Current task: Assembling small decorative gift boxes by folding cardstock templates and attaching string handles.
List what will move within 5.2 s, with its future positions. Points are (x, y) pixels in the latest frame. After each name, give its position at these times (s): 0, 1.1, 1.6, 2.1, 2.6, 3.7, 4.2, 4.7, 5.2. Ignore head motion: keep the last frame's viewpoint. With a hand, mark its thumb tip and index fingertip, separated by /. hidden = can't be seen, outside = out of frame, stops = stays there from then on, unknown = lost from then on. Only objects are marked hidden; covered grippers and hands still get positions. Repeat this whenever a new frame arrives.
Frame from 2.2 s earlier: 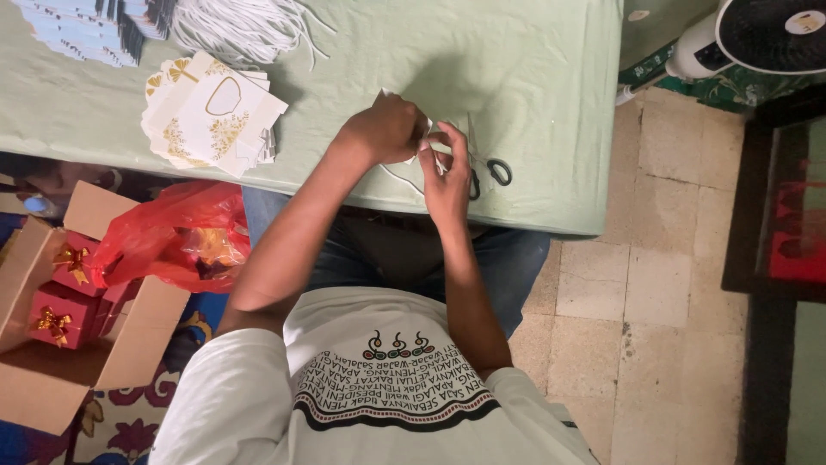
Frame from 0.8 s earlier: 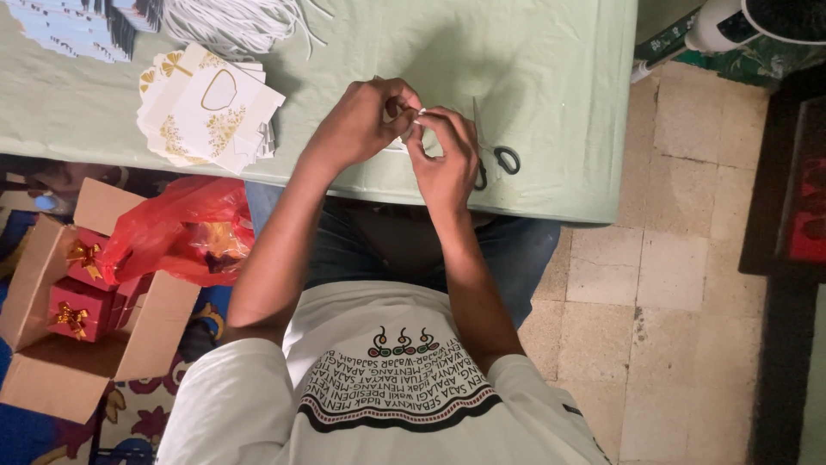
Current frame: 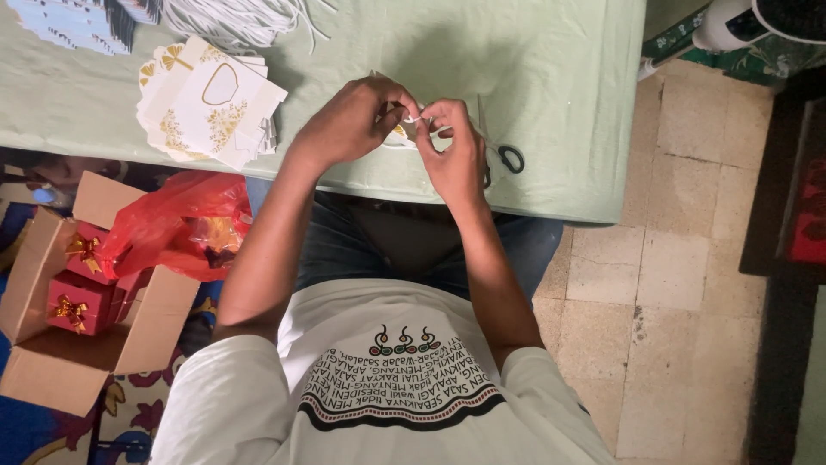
white and gold gift box: (400, 119) (407, 117) (409, 116) (405, 117) (401, 113) (399, 111) (398, 101) stops
left hand: (398, 113)/(417, 115) (413, 110)/(423, 109) (419, 121)/(410, 128) (409, 112)/(408, 124) (411, 110)/(414, 121) (413, 112)/(420, 106) (418, 108)/(422, 105) (416, 108)/(421, 103) (424, 107)/(423, 104)
right hand: (420, 126)/(428, 117) (420, 120)/(421, 115) (423, 121)/(428, 114) (421, 118)/(419, 110) (422, 119)/(417, 105) (429, 115)/(437, 110) (434, 112)/(449, 107) (433, 110)/(425, 101) (433, 112)/(429, 106)

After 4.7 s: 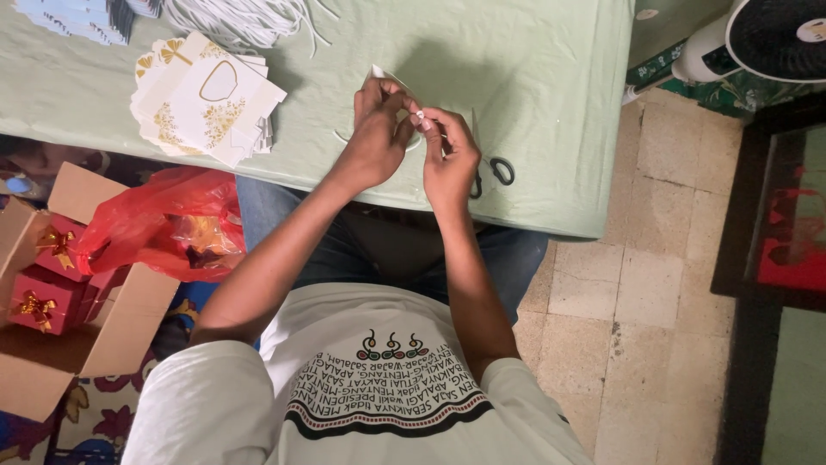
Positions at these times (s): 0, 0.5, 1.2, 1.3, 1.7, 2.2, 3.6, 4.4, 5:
white and gold gift box: (395, 106) (397, 106) (404, 106) (405, 107) (408, 108) (407, 111) (403, 123) (423, 135) (466, 119)
white string handle: (413, 143) (413, 145) (427, 125) (429, 126) (432, 125) (431, 134) (372, 163) (373, 160) (396, 169)
left hand: (413, 119)/(418, 115) (420, 118)/(419, 115) (417, 134)/(421, 126) (420, 134)/(419, 130) (423, 137)/(423, 128) (425, 137)/(422, 132) (358, 137)/(339, 114) (342, 147)/(335, 147) (344, 140)/(348, 145)
right hand: (430, 121)/(423, 112) (430, 124)/(427, 117) (440, 125)/(436, 126) (443, 124)/(440, 125) (446, 124)/(444, 125) (433, 135)/(429, 130) (391, 160)/(437, 98) (430, 158)/(464, 108) (480, 125)/(478, 132)

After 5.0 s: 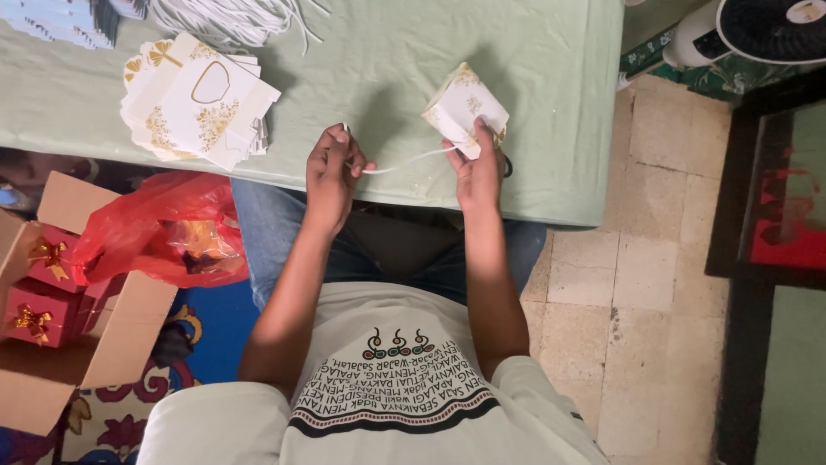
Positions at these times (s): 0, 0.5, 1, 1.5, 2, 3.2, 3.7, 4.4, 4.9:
white and gold gift box: (465, 111) (446, 122) (435, 144) (442, 139) (446, 143) (440, 137) (424, 137) (418, 145) (412, 138)
white string handle: (398, 164) (396, 172) (392, 148) (407, 143) (414, 143) (416, 150) (413, 150) (391, 156) (383, 155)
left hand: (343, 137)/(347, 141) (363, 137)/(366, 142) (409, 147)/(409, 141) (418, 143)/(424, 134) (423, 142)/(429, 138) (431, 142)/(431, 142) (423, 144)/(424, 140) (406, 155)/(411, 148) (401, 155)/(403, 147)
right hand: (479, 116)/(476, 123) (441, 137)/(478, 108) (446, 161)/(458, 130) (448, 168)/(450, 122) (439, 168)/(455, 115) (448, 139)/(447, 129) (452, 143)/(442, 138) (434, 159)/(421, 161) (414, 159)/(409, 164)

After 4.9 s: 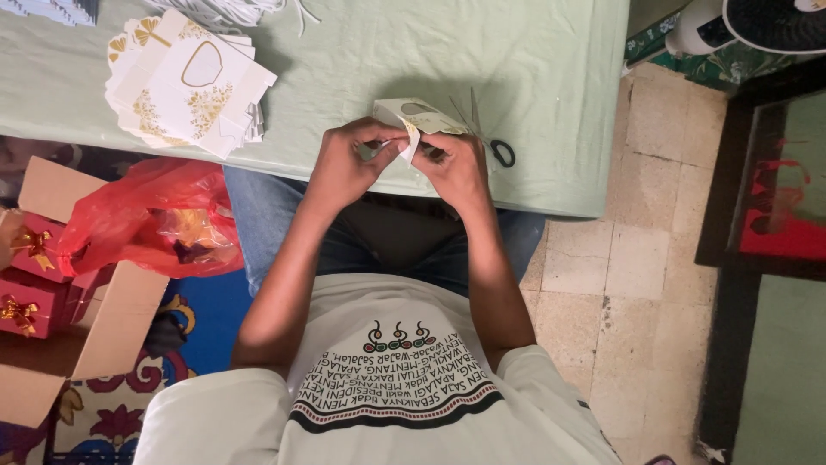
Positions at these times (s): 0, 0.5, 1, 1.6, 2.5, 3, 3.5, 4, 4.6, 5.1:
white and gold gift box: (416, 125) (428, 119) (423, 130) (429, 127) (442, 126) (441, 124) (444, 119) (442, 117) stops
white string handle: (386, 143) (399, 133) (421, 143) (417, 134) (418, 137) (416, 146) (411, 142) (406, 142) stops
left hand: (405, 143)/(406, 134) (401, 138)/(399, 138) (408, 143)/(408, 139) (419, 150)/(411, 156) (417, 149)/(420, 146) (415, 159)/(417, 154) (413, 158)/(407, 155) (406, 154)/(404, 152) stops
right hand: (417, 148)/(412, 153) (416, 149)/(414, 150) (434, 148)/(430, 148) (425, 138)/(424, 126) (430, 156)/(431, 143) (428, 156)/(423, 148) (422, 150)/(420, 148) (413, 158)/(419, 152) (410, 160)/(411, 147) (408, 159)/(408, 151)

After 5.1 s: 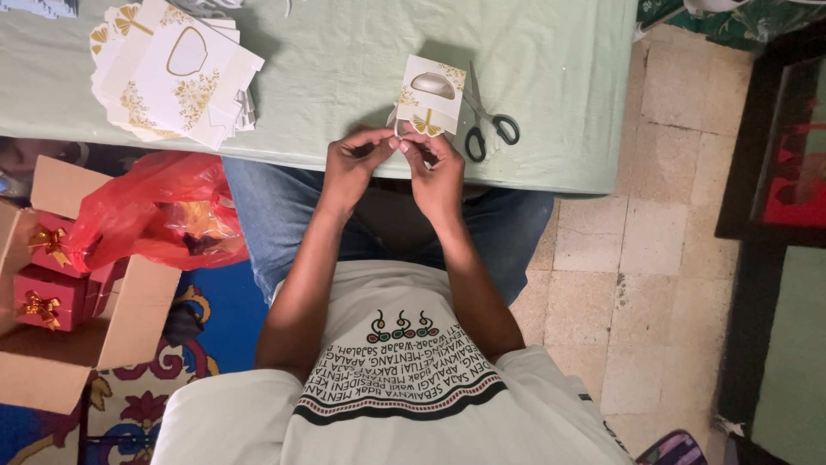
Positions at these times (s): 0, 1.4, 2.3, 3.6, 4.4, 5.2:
white and gold gift box: (430, 96) (422, 92) (413, 89) (420, 84) (420, 83) (402, 76)

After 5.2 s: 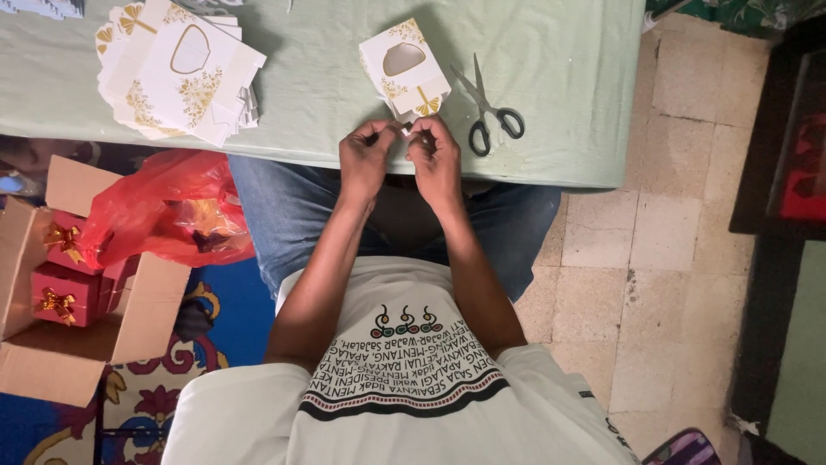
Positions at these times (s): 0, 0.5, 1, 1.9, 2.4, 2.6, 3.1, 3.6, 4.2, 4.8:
white and gold gift box: (404, 70) (402, 70) (403, 67) (400, 65) (407, 72) (404, 97) (411, 88) (411, 69) (411, 49) (413, 28)
white string handle: (401, 124) (406, 129) (396, 120) (395, 118) (376, 97) (376, 97) (375, 110) (372, 102) (386, 80) hidden
left hand: (397, 124)/(401, 127) (395, 126)/(400, 126) (398, 119)/(401, 122) (393, 119)/(395, 125) (356, 135)/(363, 62) (368, 130)/(371, 53) (362, 97)/(363, 107) (367, 94)/(355, 67) (369, 71)/(382, 40) (369, 26)/(361, 13)
right hand: (418, 138)/(413, 134) (420, 132)/(417, 134) (402, 131)/(403, 118) (424, 108)/(448, 81) (460, 84)/(466, 99) (452, 89)/(467, 101) (456, 81)/(474, 94) (444, 75)/(458, 87) (441, 86)/(412, 89) (447, 67)/(446, 53)

